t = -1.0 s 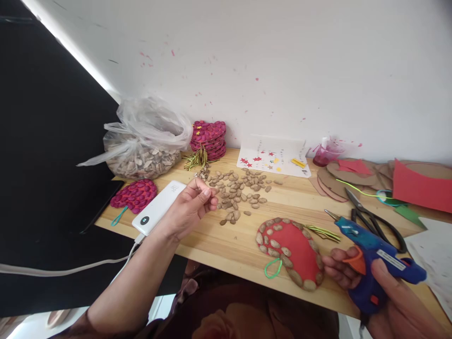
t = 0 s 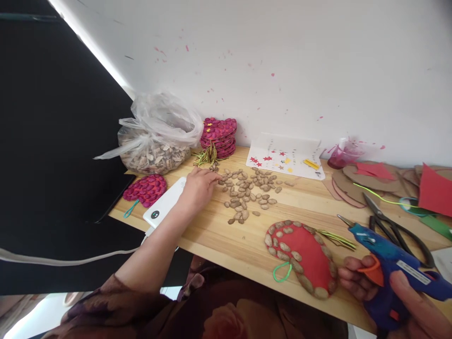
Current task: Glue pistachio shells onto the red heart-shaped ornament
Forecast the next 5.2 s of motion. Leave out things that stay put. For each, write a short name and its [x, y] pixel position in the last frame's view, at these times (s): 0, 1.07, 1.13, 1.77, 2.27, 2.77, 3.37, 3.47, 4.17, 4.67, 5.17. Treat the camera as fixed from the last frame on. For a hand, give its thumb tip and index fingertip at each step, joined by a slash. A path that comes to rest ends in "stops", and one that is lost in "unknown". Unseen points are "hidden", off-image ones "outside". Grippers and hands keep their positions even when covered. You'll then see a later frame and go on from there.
pistachio shell: hidden hidden hidden hidden hidden hidden hidden hidden hidden [229, 196] [252, 218]
left hand: [216, 181]/[222, 181] [215, 183]/[216, 186] [217, 183]/[215, 188] [220, 184]/[224, 186] [227, 187]/[229, 188] [227, 188]/[231, 185] [227, 186]/[231, 186] [227, 188]/[233, 188] [227, 188]/[229, 190] [229, 188]/[228, 192] [255, 211]/[250, 209]

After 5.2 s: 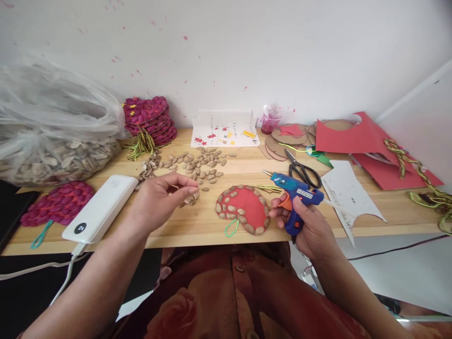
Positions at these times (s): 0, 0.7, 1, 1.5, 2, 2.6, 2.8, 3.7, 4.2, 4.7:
blue hot glue gun: [297, 192] [300, 242] [301, 248] [299, 250] [298, 248] [298, 248] [298, 247] [293, 251] stops
pistachio shell: [196, 193] [232, 217] [236, 226] [234, 229] [235, 230] [234, 229] [234, 230] [231, 223] stops
left hand: [196, 186]/[193, 186] [234, 221]/[229, 217] [238, 232]/[232, 226] [237, 234]/[231, 228] [237, 235]/[231, 229] [236, 235]/[231, 229] [236, 235]/[231, 228] [234, 229]/[225, 221] stops
right hand: [292, 196]/[282, 198] [294, 252]/[275, 257] [293, 264]/[276, 266] [289, 266]/[278, 269] [288, 264]/[279, 268] [289, 264]/[282, 269] [288, 264]/[281, 269] [284, 270]/[280, 272] stops

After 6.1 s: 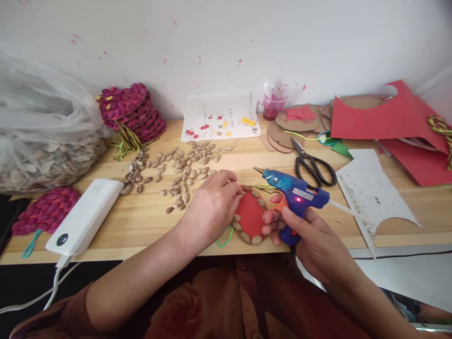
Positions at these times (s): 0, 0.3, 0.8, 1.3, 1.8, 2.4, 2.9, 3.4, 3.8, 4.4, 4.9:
left hand: [238, 192]/[241, 194] [237, 193]/[241, 195] [236, 192]/[240, 193] [236, 192]/[240, 193] [236, 192]/[240, 193] [227, 192]/[241, 190] [237, 190]/[241, 193] [236, 189]/[240, 193] [235, 189]/[240, 194] [230, 191]/[240, 190] [238, 189]/[242, 191]

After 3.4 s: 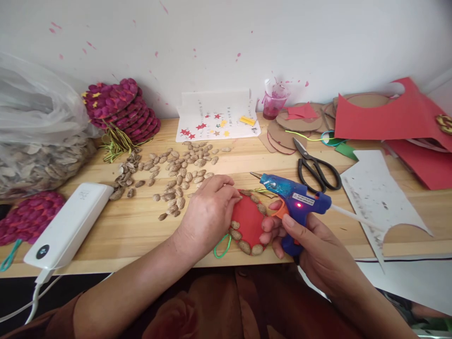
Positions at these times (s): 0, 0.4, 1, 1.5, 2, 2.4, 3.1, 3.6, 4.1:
blue hot glue gun: [297, 198] [298, 197] [297, 198] [298, 198] [296, 198] [303, 202] [324, 219] [331, 220] [330, 208]
red heart-shaped ornament: [244, 218] [244, 218] [244, 218] [244, 218] [244, 218] [244, 218] [237, 224] [239, 222] [236, 221]
pistachio shell: [239, 197] [239, 197] [238, 197] [239, 197] hidden hidden [227, 203] [223, 207] [220, 206]
left hand: [235, 194]/[239, 198] [233, 194]/[238, 199] [228, 196]/[239, 196] [236, 194]/[241, 197] [237, 194]/[241, 200] [237, 193]/[239, 198] [209, 227]/[210, 201] [212, 249]/[216, 220] [202, 245]/[209, 228]
right hand: [281, 215]/[275, 212] [280, 215]/[275, 213] [280, 215]/[276, 214] [280, 214]/[276, 212] [280, 214]/[275, 211] [282, 218]/[279, 208] [298, 232]/[297, 219] [306, 229]/[301, 219] [308, 214]/[306, 207]

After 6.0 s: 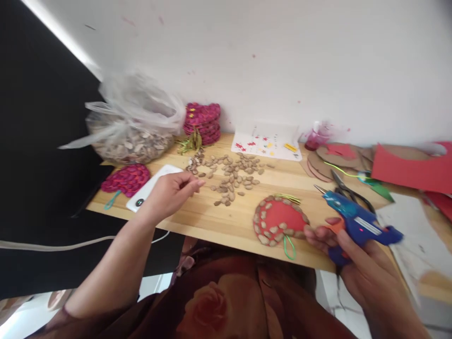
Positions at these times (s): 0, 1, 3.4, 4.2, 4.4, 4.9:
pistachio shell: hidden hidden [207, 177] [279, 204] stops
left hand: [203, 181]/[194, 192] [280, 221]/[280, 224] [203, 177]/[205, 180] [278, 201]/[277, 206] [281, 203]/[279, 206] [279, 201]/[275, 204]

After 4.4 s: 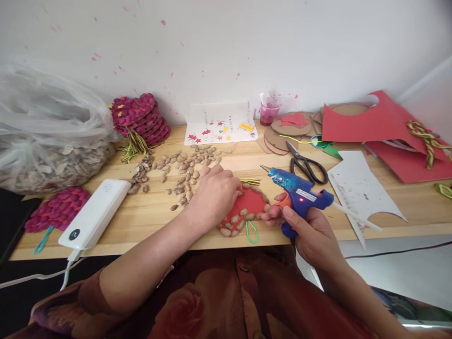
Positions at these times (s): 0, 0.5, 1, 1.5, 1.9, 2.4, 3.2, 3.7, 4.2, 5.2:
blue hot glue gun: [299, 193] [301, 194] [300, 194] [299, 192] [301, 196] [325, 235] [313, 262] [310, 259] [311, 256] [312, 254]
pistachio shell: [239, 191] [237, 191] [236, 190] [238, 191] [241, 189] [235, 209] [230, 235] stops
left hand: [239, 190]/[238, 193] [237, 188]/[234, 191] [234, 189]/[235, 191] [237, 190]/[237, 193] [238, 189]/[239, 190] [238, 213]/[231, 216] [234, 240]/[231, 237] [233, 240]/[233, 232] [234, 240]/[234, 231] [231, 242]/[231, 233]
right hand: [283, 206]/[278, 201] [284, 207]/[278, 202] [284, 207]/[279, 203] [283, 206]/[278, 201] [287, 206]/[280, 202] [318, 246]/[288, 246] [299, 282]/[277, 276] [297, 279]/[277, 278] [296, 276]/[278, 277] [298, 273]/[280, 275]

